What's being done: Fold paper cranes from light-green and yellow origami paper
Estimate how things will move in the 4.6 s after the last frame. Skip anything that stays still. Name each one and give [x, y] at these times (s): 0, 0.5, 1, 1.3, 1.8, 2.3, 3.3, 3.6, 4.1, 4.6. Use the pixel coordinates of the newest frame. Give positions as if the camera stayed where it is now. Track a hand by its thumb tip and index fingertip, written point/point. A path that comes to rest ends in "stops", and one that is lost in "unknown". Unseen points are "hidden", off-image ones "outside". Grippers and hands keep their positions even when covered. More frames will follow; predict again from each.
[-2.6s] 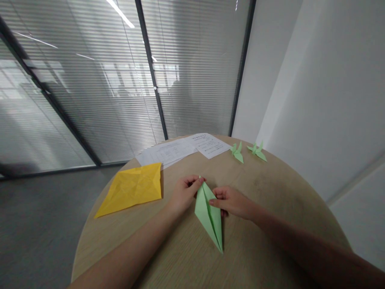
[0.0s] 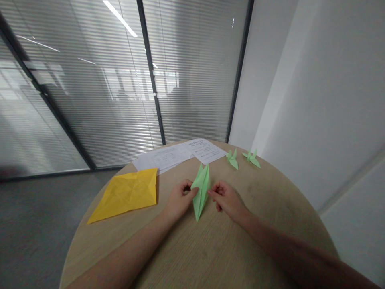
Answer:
right hand: [206, 191]/[214, 193] [204, 193]/[213, 194] [202, 198]/[207, 196] [202, 198]/[203, 195] [203, 197]/[202, 194] [210, 197]/[204, 191] [207, 194]/[213, 174] [204, 197]/[203, 196] [206, 195]/[206, 198] [206, 195]/[206, 197]

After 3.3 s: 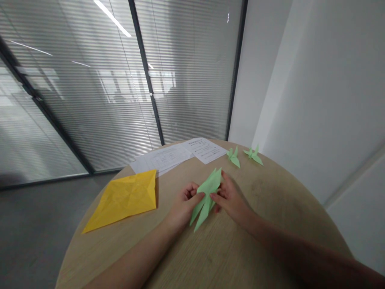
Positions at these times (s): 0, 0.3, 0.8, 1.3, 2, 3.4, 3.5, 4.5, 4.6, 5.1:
light-green folded origami paper: [208, 196] [206, 195] [210, 194] [210, 194] [211, 195] [209, 204] [208, 204] [207, 212] [207, 210] [210, 201]
left hand: [207, 193]/[197, 196] [205, 192]/[197, 196] [199, 193]/[201, 189] [202, 193]/[202, 194] [202, 195]/[205, 196] [208, 195]/[205, 199] [208, 194]/[201, 203] [203, 190]/[201, 184] [203, 190]/[201, 183] [204, 196]/[204, 194]
right hand: [209, 195]/[215, 173] [206, 199]/[205, 197] [208, 196]/[208, 199] [208, 196]/[208, 198] [209, 194]/[212, 197] [205, 201]/[206, 201] [205, 201]/[207, 204] [204, 212]/[207, 212] [204, 209]/[208, 211] [206, 200]/[209, 203]

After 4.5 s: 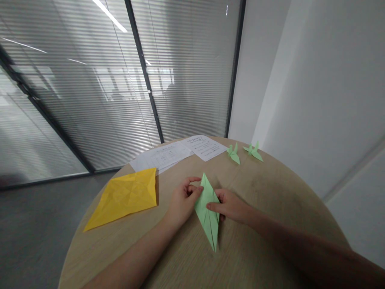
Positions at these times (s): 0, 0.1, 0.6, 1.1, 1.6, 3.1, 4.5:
light-green folded origami paper: [208, 209] [207, 207] [210, 197] [211, 194] [210, 193] [204, 192] [203, 193]
left hand: [203, 187]/[201, 182] [203, 187]/[201, 180] [204, 193]/[204, 191] [203, 194]/[203, 192] [200, 193]/[206, 197] [197, 178]/[205, 185] [206, 192]/[205, 187]
right hand: [204, 208]/[207, 209] [205, 205]/[208, 207] [206, 197]/[209, 200] [207, 194]/[212, 200] [207, 194]/[210, 198] [212, 196]/[205, 188] [211, 194]/[210, 196]

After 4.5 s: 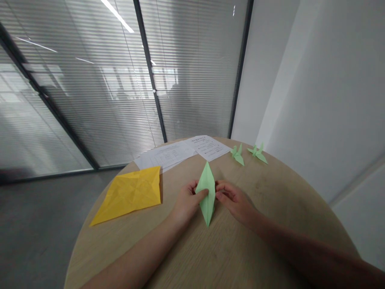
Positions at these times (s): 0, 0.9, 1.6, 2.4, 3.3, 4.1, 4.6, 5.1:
light-green folded origami paper: [206, 193] [208, 193] [212, 195] [210, 198] [216, 198] [216, 197] [214, 202] [216, 197]
left hand: [210, 191]/[209, 187] [212, 187]/[211, 192] [210, 183]/[216, 190] [213, 189]/[215, 195] [215, 201]/[208, 209] [210, 192]/[209, 185] [210, 187]/[206, 193] [213, 188]/[210, 191]
right hand: [214, 194]/[214, 195] [211, 194]/[219, 192] [214, 191]/[215, 174] [211, 193]/[210, 182] [213, 188]/[216, 191] [214, 188]/[215, 184] [212, 194]/[219, 190] [216, 187]/[223, 191]

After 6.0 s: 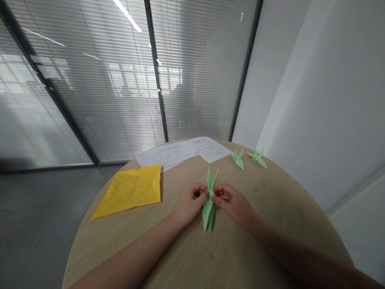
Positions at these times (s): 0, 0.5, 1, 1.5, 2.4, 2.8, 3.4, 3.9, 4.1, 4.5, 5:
light-green folded origami paper: [210, 201] [217, 189] [215, 190] [219, 190] [221, 195] [220, 194] [212, 196] [211, 199] [210, 199] [211, 200] [208, 198]
left hand: [210, 193]/[209, 197] [211, 197]/[215, 197] [210, 193]/[213, 192] [212, 197]/[217, 198] [215, 200]/[217, 202] [214, 198]/[215, 200] [212, 193]/[205, 194] [213, 192]/[209, 193] [213, 190]/[208, 192] [214, 192]/[209, 194] [212, 195]/[206, 194]
right hand: [210, 197]/[212, 195] [214, 197]/[213, 193] [212, 197]/[208, 197] [210, 200]/[206, 189] [216, 203]/[210, 193] [214, 204]/[214, 202] [212, 195]/[223, 198] [214, 191]/[218, 198] [215, 190]/[214, 197] [211, 196]/[218, 198] [212, 194]/[212, 197]

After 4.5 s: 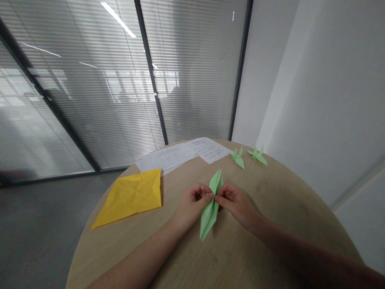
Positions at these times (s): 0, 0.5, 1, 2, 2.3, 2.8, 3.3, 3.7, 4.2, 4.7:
left hand: [215, 194]/[210, 196] [213, 197]/[207, 196] [213, 193]/[204, 190] [210, 193]/[213, 190] [212, 193]/[212, 191] [211, 190]/[203, 190] [208, 192]/[206, 194] [209, 195]/[211, 196] [211, 192]/[210, 205] [208, 188]/[205, 186]
right hand: [212, 198]/[220, 199] [212, 196]/[213, 198] [213, 196]/[215, 185] [217, 191]/[215, 190] [215, 195]/[215, 189] [214, 192]/[217, 186] [213, 194]/[217, 196] [212, 198]/[214, 196] [214, 193]/[213, 195] [212, 200]/[210, 192]

